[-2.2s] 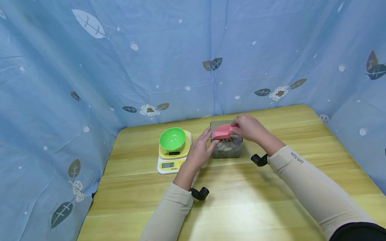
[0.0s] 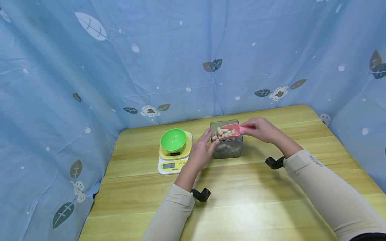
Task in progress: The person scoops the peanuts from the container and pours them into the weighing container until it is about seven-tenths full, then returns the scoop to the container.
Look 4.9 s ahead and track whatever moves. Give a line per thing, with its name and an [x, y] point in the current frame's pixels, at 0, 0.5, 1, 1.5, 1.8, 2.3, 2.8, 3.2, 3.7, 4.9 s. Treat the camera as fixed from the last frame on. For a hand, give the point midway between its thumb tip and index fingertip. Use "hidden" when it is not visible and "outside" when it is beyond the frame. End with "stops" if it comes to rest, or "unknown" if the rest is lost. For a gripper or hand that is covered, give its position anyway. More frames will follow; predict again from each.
pink plastic scoop: [232, 131] [232, 128] [208, 123] [181, 132] [178, 137] [179, 138] [183, 132] [194, 126] [224, 122] [228, 135]
scoopful of peanuts: [226, 132] [227, 129] [204, 124] [178, 133] [176, 140] [175, 144] stops
left hand: [214, 135] [207, 133] [172, 136] [162, 142] [162, 143] [162, 143] [161, 141] [171, 134] [202, 131] [213, 134]
right hand: [238, 130] [238, 127] [214, 124] [185, 133] [182, 138] [184, 137] [188, 133] [197, 127] [229, 123] [233, 135]

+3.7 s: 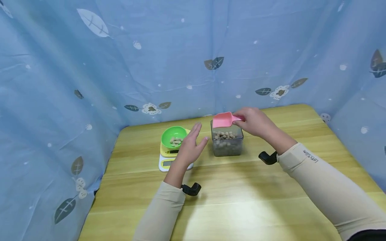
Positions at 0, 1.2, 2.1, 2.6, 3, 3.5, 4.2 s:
pink plastic scoop: [225, 120] [229, 133] [227, 130] [229, 131] [232, 129] [234, 127] [220, 120]
scoopful of peanuts: hidden hidden [219, 132] [220, 134] [222, 131] [224, 129] [210, 122]
left hand: [203, 129] [214, 133] [215, 133] [215, 133] [215, 133] [215, 132] [190, 130]
right hand: [230, 121] [234, 134] [231, 131] [233, 131] [238, 128] [240, 126] [226, 119]

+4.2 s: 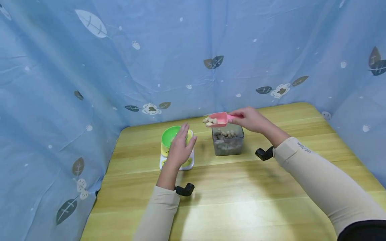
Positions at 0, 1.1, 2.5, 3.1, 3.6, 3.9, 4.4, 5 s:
pink plastic scoop: [220, 120] [180, 134] [197, 123] [228, 119] [230, 126] [225, 128] [227, 132] [227, 131]
scoopful of peanuts: [210, 121] [176, 139] hidden hidden hidden hidden hidden hidden
left hand: [191, 130] [163, 140] [173, 132] [208, 129] [216, 132] stops
right hand: [226, 118] [184, 134] [201, 124] [234, 118] [233, 124] [226, 128] [231, 133] [231, 131]

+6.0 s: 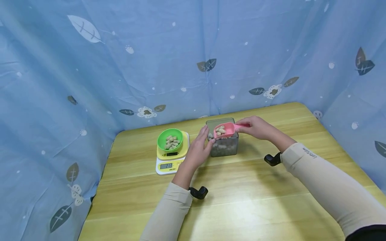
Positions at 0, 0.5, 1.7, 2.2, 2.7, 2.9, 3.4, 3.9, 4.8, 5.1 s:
pink plastic scoop: [227, 130] [218, 122] [176, 134] [175, 135] [179, 130] [189, 126] [220, 123] [226, 127] [221, 133] [221, 133]
scoopful of peanuts: [220, 131] [211, 122] [170, 136] [169, 139] hidden hidden hidden hidden hidden hidden
left hand: [210, 133] [190, 132] [158, 142] unknown
right hand: [233, 128] [224, 120] [179, 134] [179, 132] [182, 129] [192, 127] [224, 123] [231, 126] [225, 134] [225, 134]

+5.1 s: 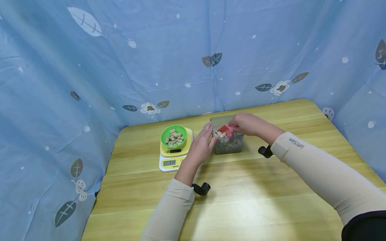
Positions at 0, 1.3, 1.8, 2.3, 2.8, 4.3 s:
pink plastic scoop: [226, 131] [233, 121] [212, 118] [187, 125] [181, 132] [220, 116]
scoopful of peanuts: [220, 134] [225, 122] [206, 120] [181, 128] [176, 136] hidden
left hand: [214, 130] [211, 128] [176, 131] [162, 139] unknown
right hand: [229, 132] [239, 120] [219, 118] [192, 125] [185, 132] [225, 116]

